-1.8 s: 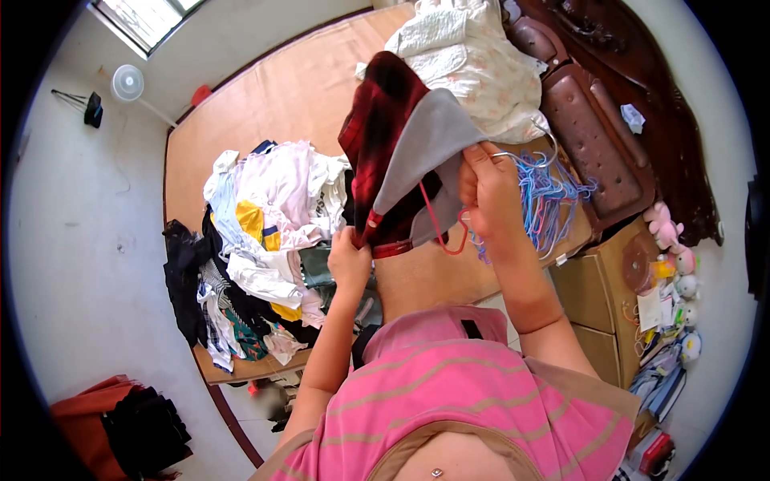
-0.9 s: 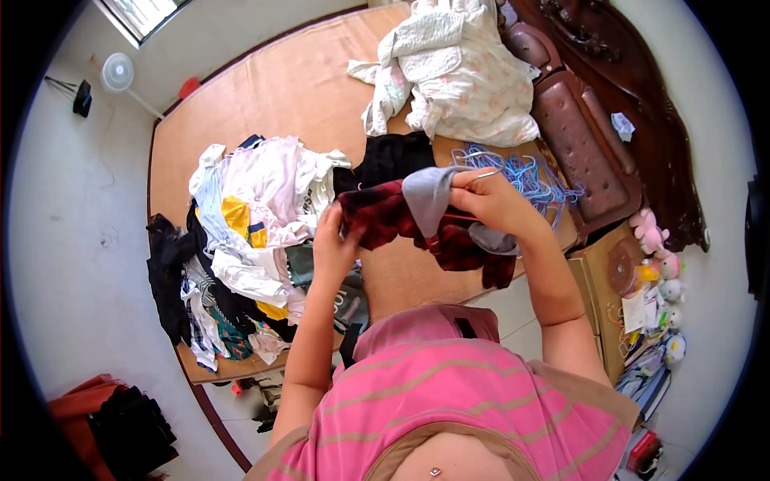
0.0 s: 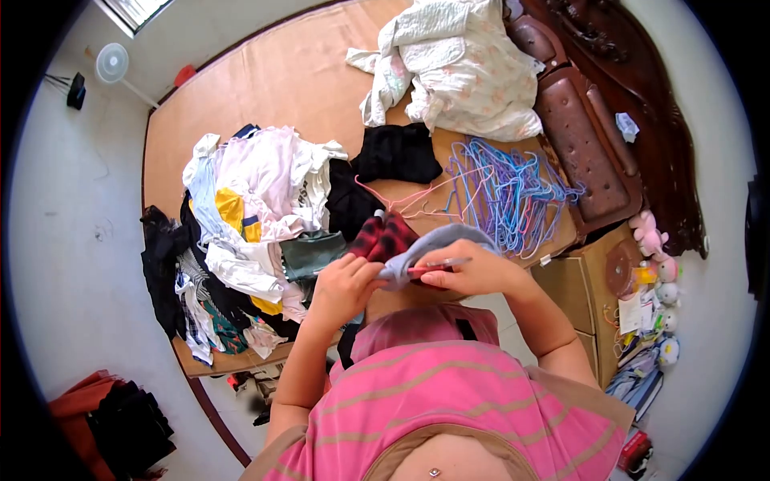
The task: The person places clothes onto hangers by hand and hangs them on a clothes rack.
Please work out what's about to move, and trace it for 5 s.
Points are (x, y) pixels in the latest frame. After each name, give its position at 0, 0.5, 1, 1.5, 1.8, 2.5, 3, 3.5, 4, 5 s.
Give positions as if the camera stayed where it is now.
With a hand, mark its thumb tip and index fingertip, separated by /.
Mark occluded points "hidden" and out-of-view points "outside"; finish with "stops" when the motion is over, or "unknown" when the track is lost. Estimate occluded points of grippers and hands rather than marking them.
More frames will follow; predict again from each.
red plaid shirt with gray hood: (403, 247) (408, 190) (397, 127) (383, 146) stops
red hanger with metal hook: (421, 271) (435, 127) (381, 174) (385, 224) (385, 224) (385, 224) (385, 224) (385, 224) (385, 224) hidden
white top with small black logo: (244, 269) (244, 269) (244, 269) (244, 269) (244, 269) (239, 269) (287, 243) (313, 256) (319, 250) (328, 208)
light pink hanger: (445, 196) (445, 196) (445, 196) (445, 196) (451, 195) (441, 225) (419, 199) (380, 246) (395, 262) (318, 185)
left hand: (382, 281)/(380, 269) (352, 251)/(350, 236) (363, 265)/(363, 255) (374, 262)/(374, 254) (352, 264)/(350, 257) (265, 291)/(259, 289) (311, 270)/(306, 269) (331, 287)/(317, 272) (347, 266)/(347, 261) (353, 246)/(347, 225)
right hand: (427, 279)/(420, 275) (427, 122)/(423, 118) (386, 159)/(378, 146) (428, 206)/(428, 201) (460, 214)/(460, 216) (456, 240)/(456, 238) (429, 218)/(432, 224) (407, 254)/(400, 247) (412, 278)/(413, 267) (352, 250)/(355, 219)

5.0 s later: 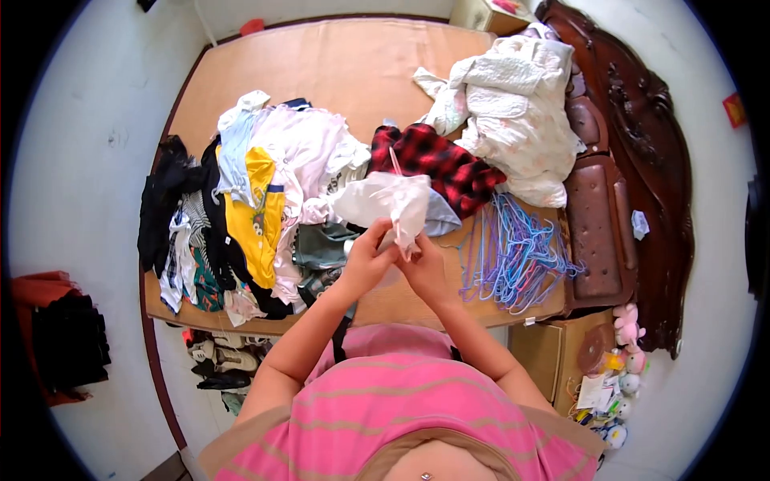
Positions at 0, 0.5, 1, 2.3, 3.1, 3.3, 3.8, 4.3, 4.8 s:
white top with small black logo: (387, 204) (415, 245) (398, 253) (471, 225) (451, 265) (449, 259) (487, 217) (500, 222) (477, 208)
light pink hanger: (399, 180) (493, 211) (485, 260) (514, 218) (491, 247) (516, 236) (574, 201) (604, 174) (594, 183)
left hand: (399, 247)/(401, 226) (398, 220)/(396, 216) (377, 213)/(374, 218) (418, 273)/(412, 262) (417, 226)/(417, 212) (399, 211)/(398, 197) (417, 253)/(416, 246) (370, 245)/(370, 236) (291, 217)/(319, 196)
right hand: (394, 251)/(406, 224) (459, 221)/(462, 204) (486, 255)/(483, 249) (528, 199)/(525, 187) (461, 237)/(452, 231) (500, 227)/(493, 225) (575, 189)/(558, 191) (616, 163)/(610, 170) (611, 175)/(591, 177)

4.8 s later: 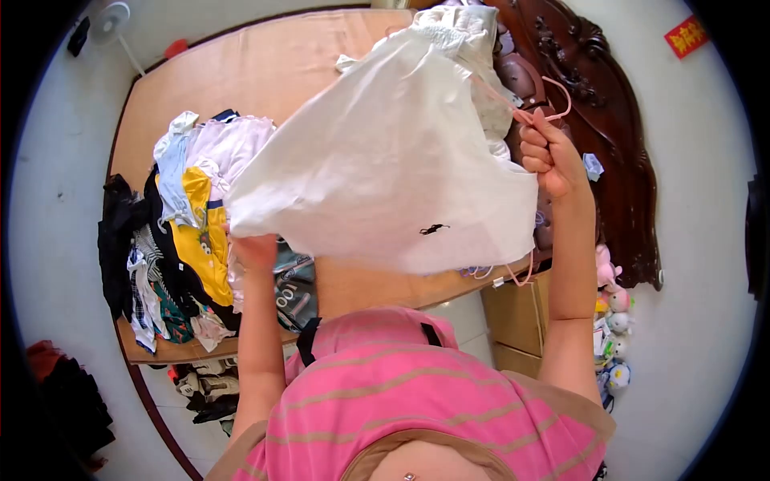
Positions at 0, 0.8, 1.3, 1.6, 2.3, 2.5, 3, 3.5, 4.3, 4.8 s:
red plaid shirt with gray hood: (369, 155) (369, 155) (369, 155) (369, 155) (369, 155) (369, 155) (406, 98) (526, 188) (523, 442) outside
red hanger with metal hook: hidden hidden (344, 227) (344, 227) hidden hidden hidden hidden (530, 456) outside
white top with small black logo: (397, 174) (397, 198) (435, 203) (403, 103) (367, 162) (363, 157) (404, 199) (504, 307) (471, 460) outside
light pink hanger: (520, 120) (513, 148) (498, 134) (384, 125) (350, 223) (344, 215) (480, 128) (541, 210) (521, 454) outside
black garment: hidden hidden hidden hidden hidden hidden (363, 195) (422, 201) (485, 374) outside
bright pink hanger: hidden hidden (349, 218) (349, 218) (369, 194) (378, 183) (416, 139) (494, 218) (507, 434) outside
left hand: (223, 226)/(246, 200) (250, 237)/(256, 229) (305, 265)/(309, 268) (319, 262)/(322, 264) (326, 283)/(328, 286) (327, 271)/(330, 275) (384, 196)/(384, 186) (515, 262)/(497, 224) (512, 462)/(517, 450) outside
right hand: (538, 109)/(516, 116) (526, 140)/(513, 145) (491, 129)/(492, 135) (385, 122)/(382, 116) (345, 221)/(345, 220) (345, 213)/(345, 213) (453, 145)/(461, 129) (536, 233)/(545, 207) (526, 464)/(535, 455) outside

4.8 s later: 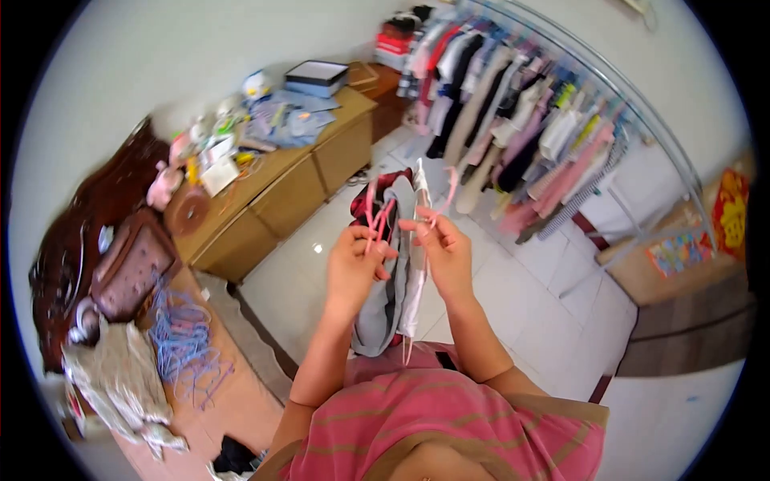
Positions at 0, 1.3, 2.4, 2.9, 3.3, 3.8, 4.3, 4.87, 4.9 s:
red plaid shirt with gray hood: (383, 283) (612, 231) (610, 180) (603, 187) (609, 189) (609, 189) hidden hidden hidden
red hanger with metal hook: (385, 219) (657, 196) (645, 140) (643, 144) (641, 145) hidden hidden hidden hidden
white top with small black logo: (416, 271) (625, 225) (631, 172) (631, 174) (635, 173) (635, 173) hidden hidden hidden
light pink hanger: (431, 222) (649, 215) (635, 145) (638, 149) (639, 152) (639, 152) hidden hidden hidden
black garment: (363, 214) (607, 216) (610, 168) (612, 166) (612, 166) (612, 166) hidden hidden hidden
bright pink hanger: (371, 228) (636, 203) (629, 142) (629, 146) (629, 146) (629, 146) hidden hidden hidden
left hand: (385, 247)/(376, 238) (650, 188)/(647, 189) (642, 133)/(640, 132) (634, 130)/(631, 112) (629, 146)/(631, 125) (603, 155)/(605, 135) (485, 225)/(477, 199) (325, 346)/(298, 344) (315, 348)/(287, 345)
right hand: (422, 227)/(417, 210) (655, 198)/(656, 201) (642, 141)/(640, 138) (644, 144)/(641, 144) (645, 149)/(652, 148) (607, 147)/(606, 137) (494, 218)/(485, 205) (320, 347)/(303, 355) (309, 348)/(292, 356)

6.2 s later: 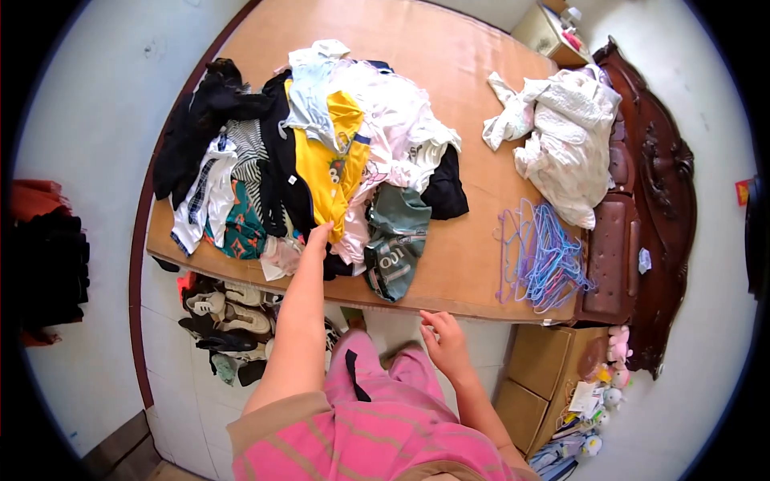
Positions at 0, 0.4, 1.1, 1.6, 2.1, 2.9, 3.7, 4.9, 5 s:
yellow shirt with navy trim: (330, 168) (361, 138) (368, 155) (464, 163) (548, 279) (515, 253) (502, 250) (536, 160) (543, 166)
purple hanger: (505, 253) (505, 253) (505, 253) (505, 253) (505, 253) (505, 253) (526, 241) (554, 219) (562, 209)
left hand: (334, 221)/(333, 223) (446, 286)/(463, 281) (386, 180)/(380, 175) (487, 221)/(493, 209) (503, 253)/(516, 242) (523, 230)/(519, 240) (513, 229)/(510, 229) (475, 220)/(478, 207) (488, 240)/(489, 225)
right hand: (425, 328)/(425, 314) (446, 279)/(455, 258) (439, 309)/(437, 302) (467, 285)/(469, 270) (557, 267)/(561, 262) (521, 252)/(519, 249) (533, 260)/(536, 249) (605, 211)/(598, 221) (603, 196)/(596, 206)

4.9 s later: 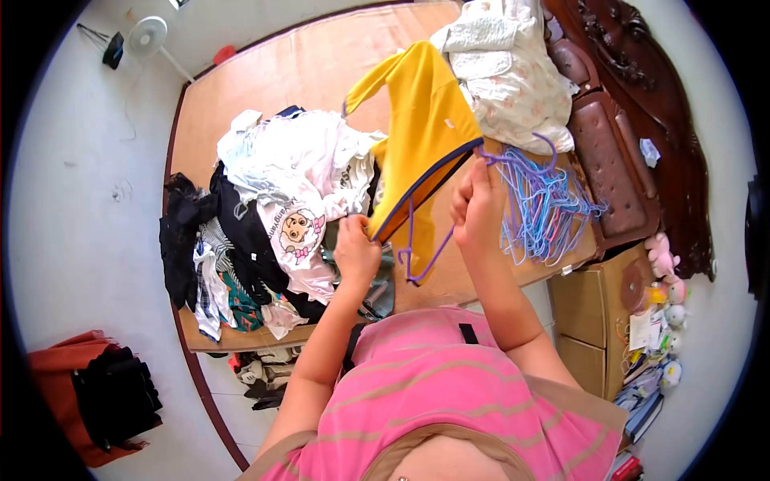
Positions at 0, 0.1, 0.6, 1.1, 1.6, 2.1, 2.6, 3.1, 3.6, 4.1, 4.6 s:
yellow shirt with navy trim: (421, 132) (435, 132) (416, 247) (464, 200) (433, 150) (437, 161) stops
purple hanger: (451, 192) (463, 173) (441, 229) (485, 139) (439, 193) (418, 207) stops
pale blue and white garment: (250, 162) (250, 162) (250, 162) (250, 162) (250, 162) (285, 164) (380, 206) (420, 216) (433, 231) (423, 236) (429, 233)
left hand: (371, 236)/(364, 224) (394, 249)/(385, 235) (361, 221)/(351, 183) (326, 265)/(320, 259) (288, 223)/(287, 217) (342, 216)/(348, 205) (397, 226)/(381, 212) (438, 218)/(449, 224) (414, 219)/(423, 216) (435, 226)/(433, 228) (438, 220)/(436, 222)
right hand: (482, 161)/(475, 179) (478, 140)/(471, 159) (445, 233)/(435, 223) (491, 133)/(485, 128) (437, 201)/(430, 188) (360, 235)/(361, 211) (402, 189)/(397, 194) (482, 193)/(484, 180) (494, 214)/(491, 217) (531, 221)/(534, 217) (543, 215)/(544, 215)

